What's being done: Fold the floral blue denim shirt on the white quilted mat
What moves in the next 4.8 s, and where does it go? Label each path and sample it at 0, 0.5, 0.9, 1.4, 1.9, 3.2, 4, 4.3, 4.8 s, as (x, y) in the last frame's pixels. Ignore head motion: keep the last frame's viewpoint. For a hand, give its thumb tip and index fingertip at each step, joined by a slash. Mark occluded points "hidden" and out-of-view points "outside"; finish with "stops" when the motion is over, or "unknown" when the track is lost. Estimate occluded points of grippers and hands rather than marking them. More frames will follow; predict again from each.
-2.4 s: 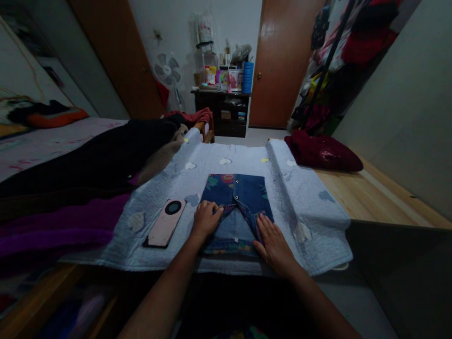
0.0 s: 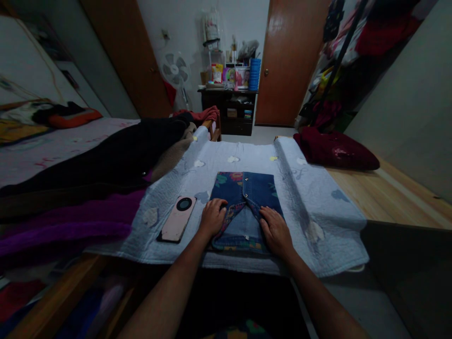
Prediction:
left hand: (224, 208)/(228, 205) (224, 208)/(228, 205) (241, 222)/(244, 209) (235, 222)/(239, 208) (231, 223)/(233, 209) (223, 210)/(221, 207) (221, 211)/(222, 205) (223, 211)/(223, 202) (222, 215)/(223, 199)
right hand: (262, 220)/(257, 211) (270, 216)/(262, 211) (257, 215)/(253, 205) (262, 225)/(263, 210) (271, 244)/(270, 223) (274, 201)/(273, 203) (271, 201)/(269, 201) (270, 201)/(267, 200) (268, 198)/(266, 196)

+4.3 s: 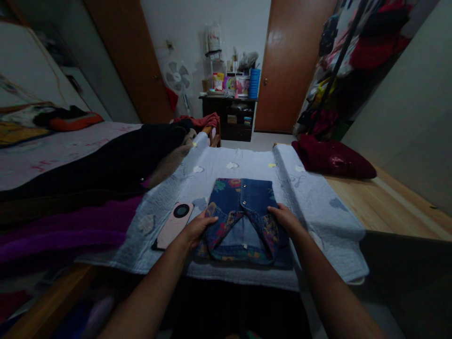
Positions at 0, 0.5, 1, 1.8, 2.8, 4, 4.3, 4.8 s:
left hand: (221, 218)/(221, 209) (220, 223)/(221, 206) (220, 226)/(220, 203) (223, 201)/(234, 182) (215, 223)/(213, 214) (230, 228)/(229, 227) (230, 224)/(231, 221) (227, 222)/(228, 221)
right hand: (268, 208)/(265, 208) (267, 206)/(264, 204) (267, 206)/(264, 198) (273, 208)/(276, 197) (266, 234)/(266, 225) (263, 184)/(266, 184) stops

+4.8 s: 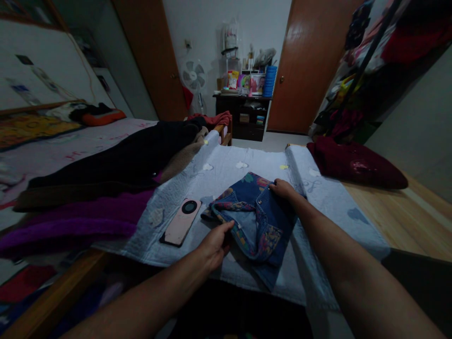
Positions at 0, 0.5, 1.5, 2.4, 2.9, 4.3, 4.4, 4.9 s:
floral blue denim shirt: (254, 218) (254, 218) (256, 217) (252, 208) (254, 215) stops
left hand: (234, 224)/(235, 222) (233, 222)/(240, 225) (235, 228)/(228, 219) (231, 181)/(234, 176) (234, 179)/(238, 177) (222, 204)/(213, 198) (224, 220)/(218, 215) (235, 212)/(231, 205)
right hand: (270, 185)/(274, 185) (269, 184)/(273, 185) (269, 185)/(270, 183) (290, 207)/(292, 207) unknown

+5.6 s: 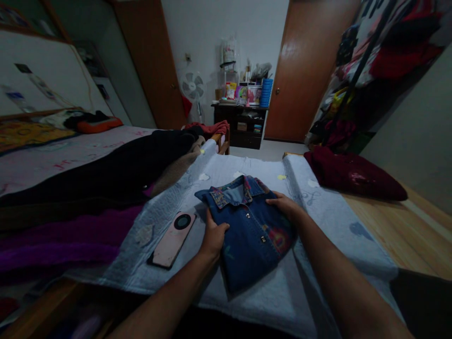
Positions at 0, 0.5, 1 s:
floral blue denim shirt: (249, 226) (250, 202) (249, 208)
left hand: (229, 225)/(216, 202) (230, 193)/(225, 171) (225, 216)/(223, 207)
right hand: (266, 204)/(261, 195) (274, 197)/(273, 189) (272, 217)/(274, 210)

